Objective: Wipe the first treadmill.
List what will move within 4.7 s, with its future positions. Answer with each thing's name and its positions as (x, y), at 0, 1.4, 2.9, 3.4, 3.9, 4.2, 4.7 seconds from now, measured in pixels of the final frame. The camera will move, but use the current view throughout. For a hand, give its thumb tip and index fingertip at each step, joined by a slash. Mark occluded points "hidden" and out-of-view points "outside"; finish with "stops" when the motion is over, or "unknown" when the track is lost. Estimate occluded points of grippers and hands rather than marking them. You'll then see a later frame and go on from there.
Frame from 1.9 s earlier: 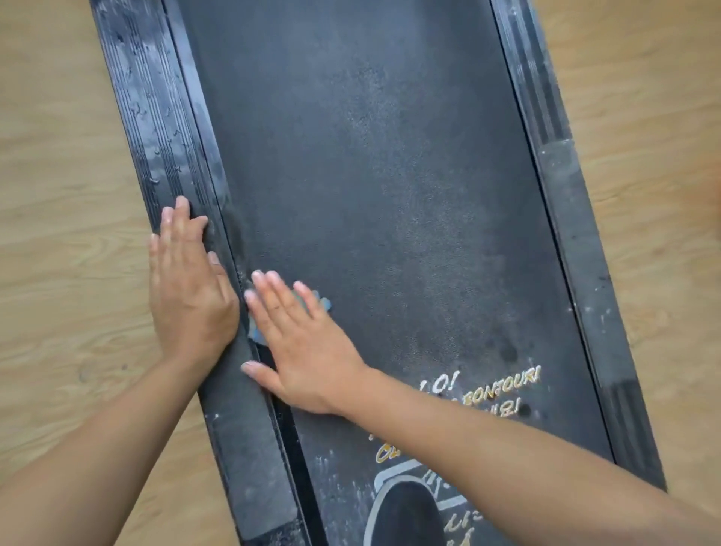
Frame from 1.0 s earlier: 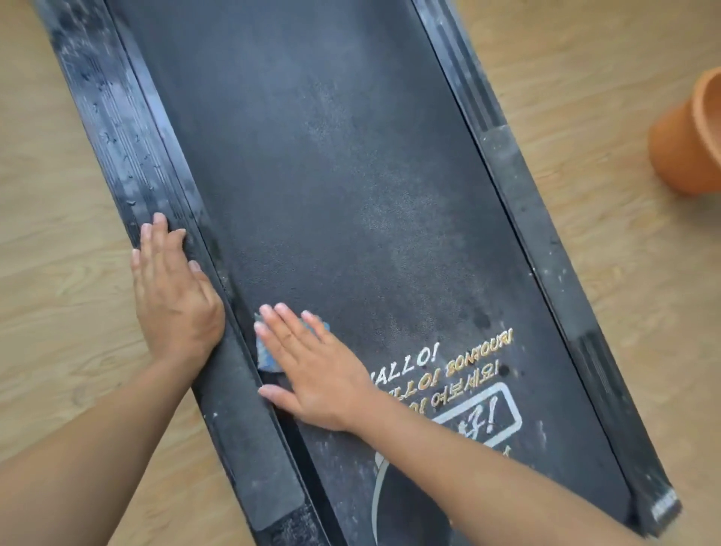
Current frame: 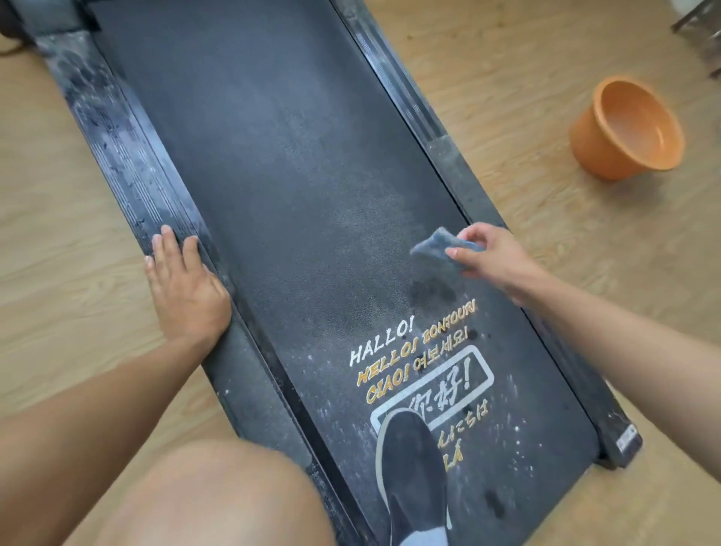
blue striped cleaning cloth: (443, 247) (337, 400) (349, 366) (393, 429) (368, 335) (406, 370) (436, 397)
left hand: (199, 271)/(188, 243) (235, 287)/(227, 254) (257, 285)/(233, 258) (253, 287)/(231, 259) (298, 338)/(267, 306) (298, 339)/(271, 303) (308, 348)/(275, 303)
right hand: (445, 250)/(456, 248) (306, 447)/(307, 391) (322, 389)/(333, 340) (371, 461)/(375, 407) (340, 350)/(354, 304) (375, 393)/(383, 346) (408, 420)/(416, 370)

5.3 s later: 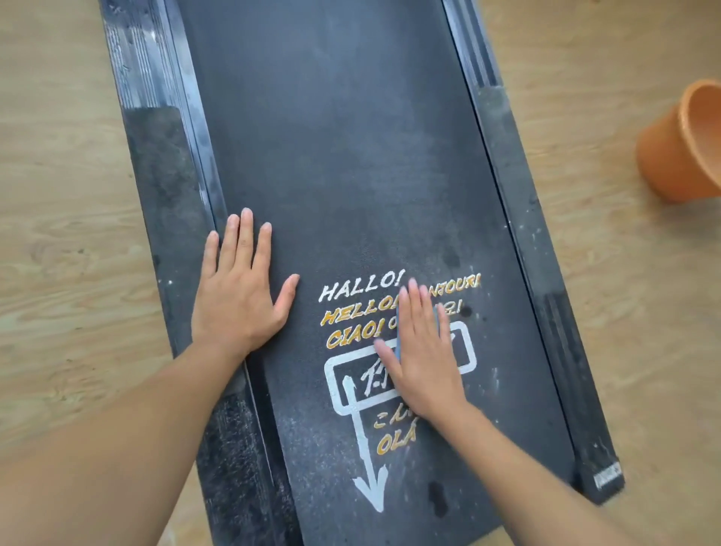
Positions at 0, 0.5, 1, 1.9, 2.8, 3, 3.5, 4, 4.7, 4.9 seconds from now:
blue striped cleaning cloth: (422, 323) (411, 212) (443, 243) (464, 238) (500, 282) (506, 341) (492, 246) (487, 329) (500, 195) (484, 217)
right hand: (383, 337)/(410, 293) (376, 214)/(409, 176) (406, 244)/(437, 211) (426, 244)/(458, 202) (467, 286)/(496, 242) (473, 355)/(496, 302) (447, 268)/(483, 232) (486, 359)/(482, 311) (503, 228)/(495, 214) (489, 236)/(487, 221)

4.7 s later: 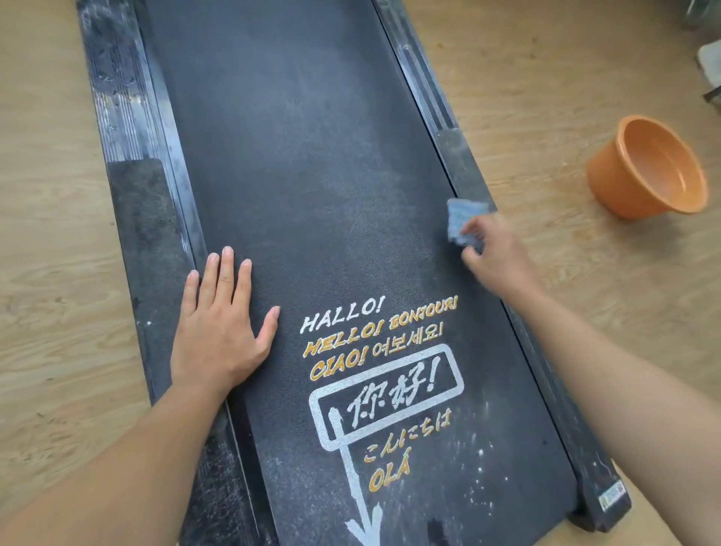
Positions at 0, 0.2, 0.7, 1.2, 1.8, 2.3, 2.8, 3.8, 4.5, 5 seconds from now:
blue striped cleaning cloth: (465, 222) (453, 243) (324, 235) (468, 246) (386, 289) (311, 299) (496, 297) (403, 326) (488, 346) (294, 428)
left hand: (271, 304)/(236, 256) (272, 304)/(237, 256) (196, 321)/(175, 286) (202, 338)/(166, 311) (179, 359)/(159, 320) (176, 369)/(159, 320) (174, 371)/(161, 320) (176, 371)/(158, 317) (174, 367)/(160, 319) (186, 368)/(166, 329)
right hand: (471, 252)/(463, 239) (460, 260)/(457, 246) (256, 249)/(291, 208) (428, 250)/(457, 224) (340, 323)/(351, 270) (249, 320)/(286, 272) (447, 295)/(476, 270) (352, 339)/(385, 300) (449, 331)/(475, 312) (303, 437)/(276, 389)

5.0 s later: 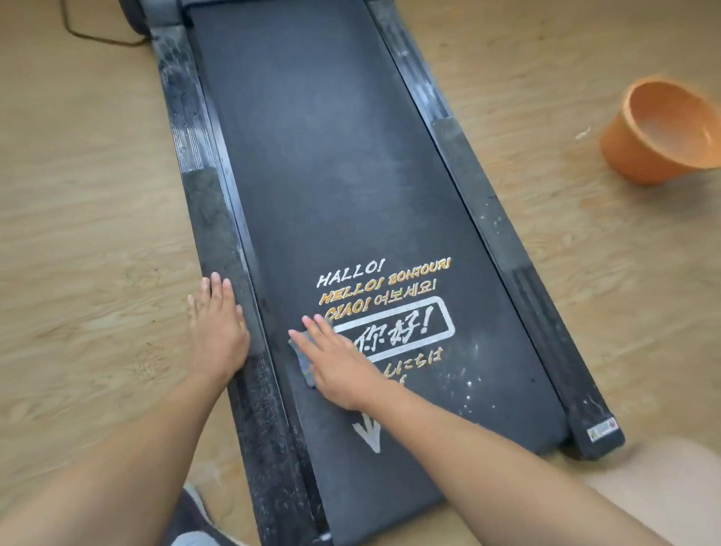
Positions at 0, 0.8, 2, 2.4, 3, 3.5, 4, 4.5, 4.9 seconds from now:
blue striped cleaning cloth: (312, 355) (272, 353) (188, 288) (144, 316) (211, 308) (156, 292) (214, 295) (239, 256) (251, 269)
left hand: (236, 311)/(222, 285) (247, 366)/(242, 320) (69, 192)/(107, 213) (131, 285)/(110, 262) (162, 233)/(187, 283) (105, 198)/(165, 241) (91, 185)/(157, 246) (86, 196)/(147, 208) (169, 219)/(162, 229)
right hand: (319, 362)/(299, 327) (283, 352)/(282, 345) (262, 279)/(258, 256) (291, 243)/(291, 259) (290, 268)/(277, 267) (304, 275)/(209, 341) (311, 263)/(301, 251) (345, 235)/(350, 210) (359, 247)/(370, 253)

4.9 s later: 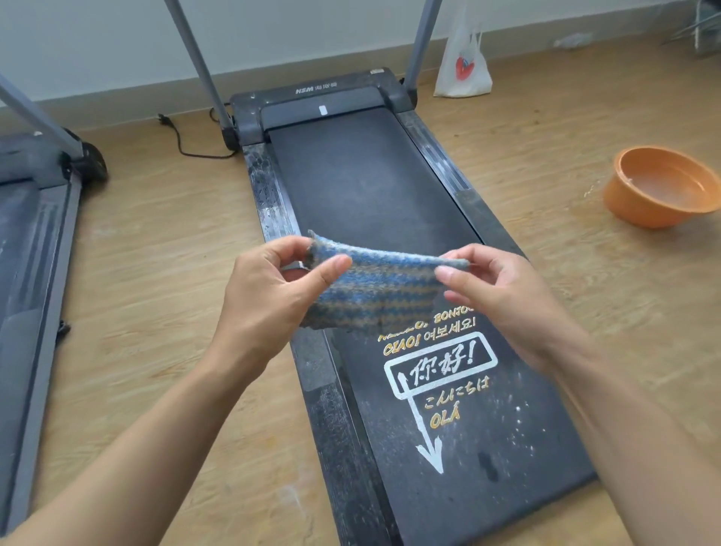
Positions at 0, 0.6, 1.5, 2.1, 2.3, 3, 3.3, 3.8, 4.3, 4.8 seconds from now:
blue striped cleaning cloth: (377, 285) (364, 289) (364, 353) (372, 413) (398, 463) (425, 485) (375, 341) (395, 342) (437, 428) (469, 455)
left hand: (349, 256)/(332, 265) (351, 249)/(362, 276) (324, 367)/(330, 338) (335, 338)/(329, 316) (339, 339)/(328, 316) (333, 335)/(329, 314) (331, 335)/(329, 315) (332, 337)/(327, 315) (351, 337)/(328, 315) (351, 336)/(329, 315)
right hand: (436, 270)/(441, 275) (406, 251)/(386, 254) (376, 370)/(368, 358) (356, 430)/(367, 392) (372, 490)/(381, 446) (403, 504)/(408, 463) (359, 346)/(370, 319) (372, 348)/(394, 322) (409, 438)/(433, 401) (441, 472)/(463, 430)

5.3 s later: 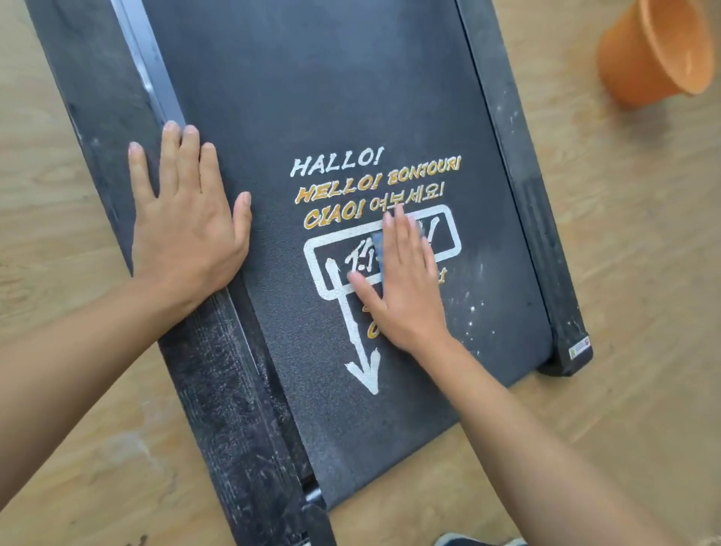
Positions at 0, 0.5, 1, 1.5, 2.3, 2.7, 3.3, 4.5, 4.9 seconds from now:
blue striped cleaning cloth: (397, 245) (377, 150) (432, 252) (499, 359) (506, 267) (511, 254) (483, 164) (490, 214) (494, 200)
left hand: (239, 190)/(191, 139) (242, 191)/(193, 139) (244, 190)/(196, 140) (244, 191)/(199, 144) (241, 193)/(201, 146) (241, 192)/(204, 143) (237, 198)/(202, 144) (232, 194)/(200, 145) (247, 251)/(178, 214)
right hand: (355, 272)/(394, 219) (333, 162)/(376, 116) (388, 273)/(428, 224) (466, 369)/(493, 325) (470, 279)/(502, 236) (476, 274)/(508, 227) (444, 160)/(483, 138) (505, 240)/(504, 228) (452, 232)/(471, 179)

